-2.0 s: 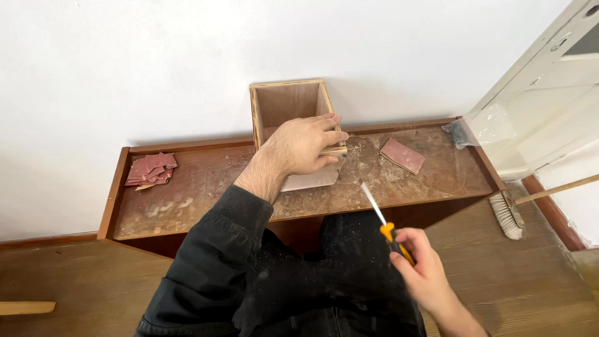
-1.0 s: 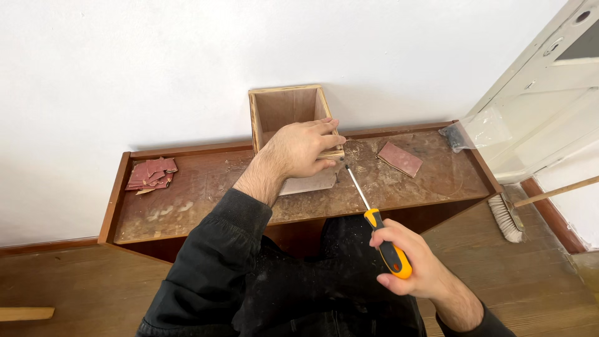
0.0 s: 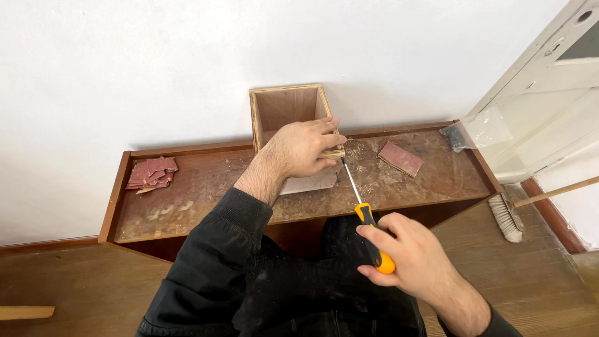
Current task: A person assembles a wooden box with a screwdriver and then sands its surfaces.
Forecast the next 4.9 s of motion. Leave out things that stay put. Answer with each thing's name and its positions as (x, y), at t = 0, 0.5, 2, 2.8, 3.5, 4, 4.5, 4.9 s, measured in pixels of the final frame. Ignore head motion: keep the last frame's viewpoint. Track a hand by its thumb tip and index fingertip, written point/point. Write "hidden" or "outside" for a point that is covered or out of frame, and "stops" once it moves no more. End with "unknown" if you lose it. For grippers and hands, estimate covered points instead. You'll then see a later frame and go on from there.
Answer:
right hand: (359, 268)/(362, 232) (367, 237)/(372, 214) (364, 247)/(364, 228) (367, 235)/(366, 243) (368, 238)/(380, 217) (364, 228)/(365, 240) (366, 228)/(353, 234) (357, 237)/(370, 249)

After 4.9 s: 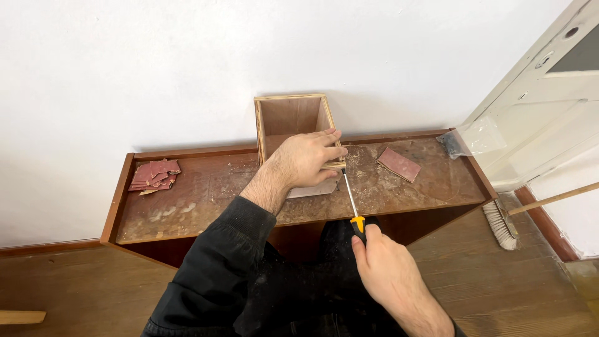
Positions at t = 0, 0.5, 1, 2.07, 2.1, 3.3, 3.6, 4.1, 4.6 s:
open plywood box: (299, 144) (298, 144) (298, 145) (311, 163) (313, 163) (336, 186) (312, 174) (282, 167) (281, 169)
yellow and black screwdriver: (358, 224) (355, 227) (360, 228) (400, 229) (399, 226) (415, 220) (379, 212) (378, 210) (401, 203)
left hand: (336, 174)/(345, 152) (335, 177)/(344, 156) (335, 178)/(345, 156) (318, 211)/(301, 211) (320, 214)/(303, 214) (329, 249)/(326, 243) (324, 233)/(312, 232) (304, 209)/(296, 200) (315, 197)/(310, 190)
right hand: (357, 239)/(369, 252) (360, 231)/(348, 246) (367, 229)/(360, 247) (393, 237)/(382, 232) (391, 235)/(379, 227) (413, 240)/(396, 245) (375, 220)/(366, 225) (373, 233)/(375, 213) (399, 223)/(409, 206)

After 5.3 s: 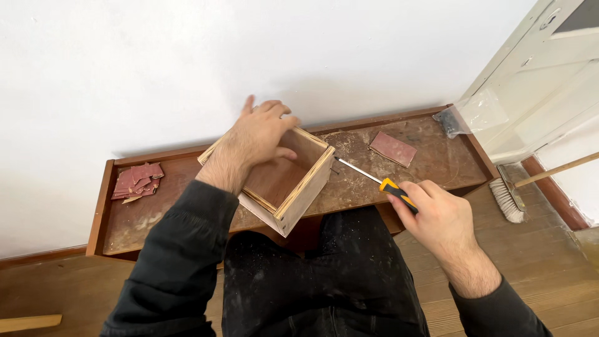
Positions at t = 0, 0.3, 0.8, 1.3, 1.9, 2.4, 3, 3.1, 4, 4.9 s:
yellow and black screwdriver: (385, 184) (385, 181) (384, 181) (384, 178) (382, 182) (384, 177) (384, 180) (386, 177) (388, 177) (387, 197)
left hand: (292, 152)/(295, 125) (294, 139)/(280, 122) (297, 132)/(281, 123) (299, 130)/(281, 125) stops
right hand: (397, 197)/(405, 187) (397, 197)/(404, 186) (393, 195)/(406, 188) (394, 184)/(400, 201) (386, 194)/(403, 197) (390, 182)/(402, 201) (385, 196)/(395, 197) (392, 193)/(404, 188) (389, 176)/(395, 197) (396, 209)/(400, 197)

